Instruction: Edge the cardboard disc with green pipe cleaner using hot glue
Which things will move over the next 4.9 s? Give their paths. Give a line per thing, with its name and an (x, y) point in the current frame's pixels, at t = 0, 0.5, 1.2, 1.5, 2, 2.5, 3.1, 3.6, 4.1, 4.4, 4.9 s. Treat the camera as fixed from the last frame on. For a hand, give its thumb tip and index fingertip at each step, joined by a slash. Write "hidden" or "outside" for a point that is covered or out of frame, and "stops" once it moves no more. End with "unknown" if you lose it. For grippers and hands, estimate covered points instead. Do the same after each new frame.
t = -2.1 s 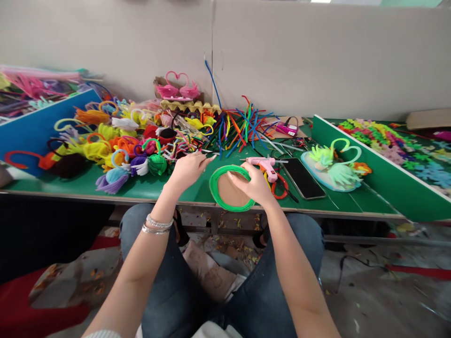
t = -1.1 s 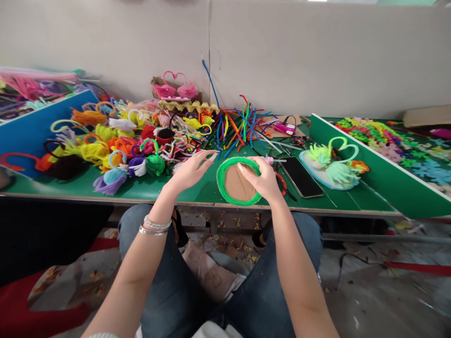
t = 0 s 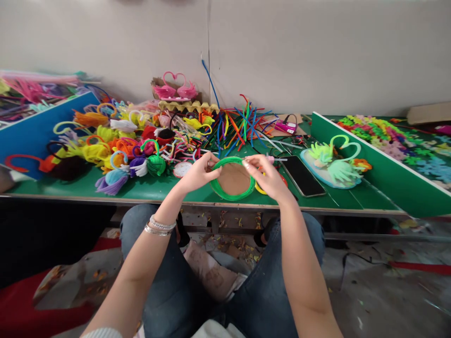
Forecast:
cardboard disc with green pipe cleaner rim: (233, 179) (238, 171) (235, 163) (237, 165) (238, 173) (239, 175) (239, 174) (236, 182) (237, 184) (239, 183) (239, 181)
pink hot glue gun: (269, 161) (267, 162) (282, 145) (295, 135) (273, 138) (275, 137) (275, 136) (266, 142) stops
left hand: (223, 170)/(219, 167) (220, 161)/(221, 157) (214, 158)/(211, 156) (217, 161)/(214, 157) (224, 167)/(220, 162) (223, 167)/(219, 162) (222, 166)/(219, 161) (224, 172)/(225, 165) (225, 172)/(227, 164) stops
right hand: (246, 164)/(246, 162) (264, 168)/(270, 164) (275, 152)/(287, 155) (278, 147)/(290, 148) (252, 163)/(269, 149) (249, 165)/(271, 147) (249, 163)/(269, 149) (246, 170)/(265, 151) (244, 170)/(262, 153) (244, 170)/(262, 154) (247, 166)/(264, 151)

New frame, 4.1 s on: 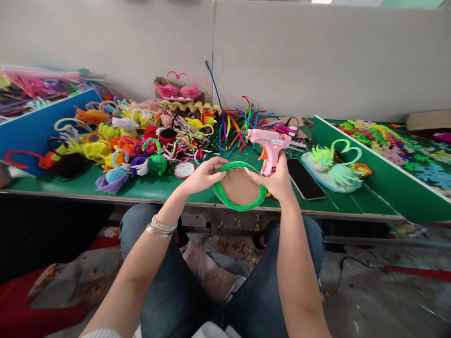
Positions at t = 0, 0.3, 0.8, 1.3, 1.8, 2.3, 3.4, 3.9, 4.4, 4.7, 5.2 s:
cardboard disc with green pipe cleaner rim: (240, 186) (242, 185) (241, 182) (238, 167) stops
pink hot glue gun: (271, 146) (272, 145) (273, 145) (274, 149) (263, 152) (261, 153) (269, 149) stops
left hand: (228, 174)/(230, 166) (229, 174)/(231, 166) (229, 172)/(230, 164) (223, 161)/(224, 153) (225, 162)/(225, 153) (225, 163)/(226, 154) (224, 162)/(225, 153) (222, 160)/(223, 153) stops
right hand: (247, 172)/(265, 156) (247, 172)/(265, 156) (250, 168)/(267, 153) (261, 164)/(276, 157) (258, 165)/(266, 156) (259, 165)/(267, 154) (268, 163)/(274, 150) (272, 163)/(277, 150) (260, 163)/(274, 150) (261, 163)/(270, 151) (267, 163)/(274, 150)

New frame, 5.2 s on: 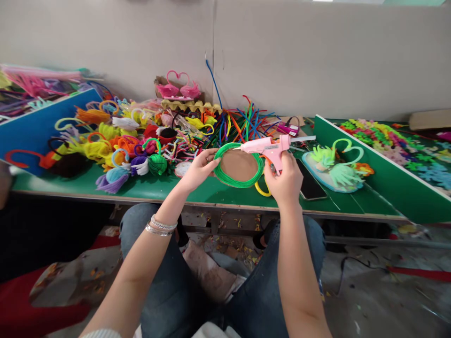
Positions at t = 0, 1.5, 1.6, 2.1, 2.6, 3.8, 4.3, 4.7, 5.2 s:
pink hot glue gun: (268, 149) (273, 148) (273, 148) (274, 147) (273, 147) (274, 146) (277, 147) stops
right hand: (267, 163)/(275, 149) (270, 162)/(280, 150) (271, 162)/(281, 150) (270, 161)/(281, 150) (271, 163)/(279, 150) (265, 161)/(281, 149) (275, 162)/(283, 149) (280, 161)/(287, 149) (274, 160)/(287, 150)

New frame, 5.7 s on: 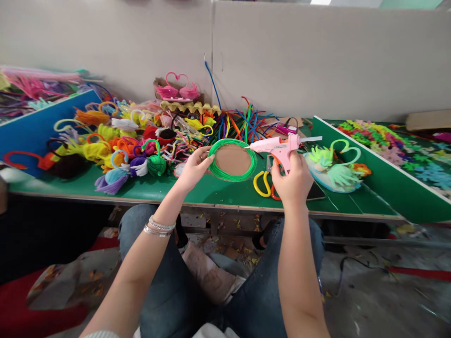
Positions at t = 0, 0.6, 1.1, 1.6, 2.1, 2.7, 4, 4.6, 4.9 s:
cardboard disc with green pipe cleaner rim: (233, 161) (229, 157) (231, 159) (234, 162) (231, 158) (228, 156) (226, 151) stops
pink hot glue gun: (277, 147) (279, 148) (276, 148) (275, 148) (277, 148) (278, 149) (277, 149) (271, 153) (267, 154)
left hand: (214, 156)/(215, 149) (211, 154)/(212, 148) (213, 155)/(214, 148) (217, 157)/(217, 152) (213, 155)/(214, 149) (211, 153)/(211, 146) (209, 151)/(207, 143) stops
right hand: (276, 162)/(284, 151) (280, 163)/(286, 151) (268, 161)/(283, 152) (270, 161)/(281, 152) (277, 163)/(284, 151) (281, 162)/(285, 153) (278, 164)/(282, 154) (277, 167)/(278, 154) (273, 167)/(274, 157)

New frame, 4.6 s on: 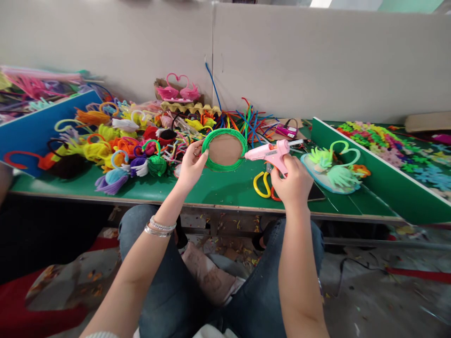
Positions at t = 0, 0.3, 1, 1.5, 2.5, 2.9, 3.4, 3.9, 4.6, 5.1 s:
cardboard disc with green pipe cleaner rim: (225, 150) (225, 149) (227, 149) (225, 149) (234, 159) (237, 164) (236, 164) (235, 162) (234, 161) (232, 157)
pink hot glue gun: (271, 154) (267, 155) (258, 158) (265, 156) (258, 154) (258, 154) (256, 156) stops
left hand: (208, 151)/(206, 142) (208, 150)/(206, 142) (210, 151)/(208, 143) (209, 150)/(206, 142) (216, 158)/(216, 153) (220, 161)/(220, 157) (219, 161)/(219, 157) (218, 159)/(218, 156) (217, 159)/(216, 155) (214, 156)/(213, 152)
right hand: (277, 168)/(277, 155) (273, 168)/(274, 158) (258, 169)/(262, 162) (271, 169)/(271, 159) (255, 167)/(263, 157) (257, 166)/(262, 157) (258, 168)/(260, 159) (259, 170)/(258, 161) (254, 170)/(258, 162) (261, 171)/(260, 162)

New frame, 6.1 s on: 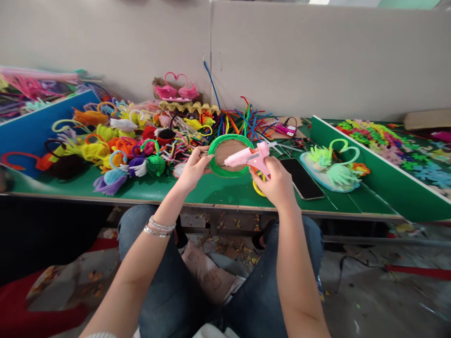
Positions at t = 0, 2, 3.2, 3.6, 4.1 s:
cardboard disc with green pipe cleaner rim: (230, 156) (192, 133) (190, 133) (187, 130) (192, 127)
pink hot glue gun: (252, 158) (278, 161) (264, 163) stops
green pipe cleaner: hidden hidden (243, 120) (262, 75) (340, 31)
left hand: (213, 156)/(212, 151) (174, 146)/(174, 144) (172, 145)/(174, 141) (167, 143)/(168, 140) (171, 142)/(171, 140)
right hand: (252, 170)/(257, 162) (270, 168)/(280, 169) (245, 128)/(247, 134) (271, 84)/(263, 100) (397, 73)/(337, 91)

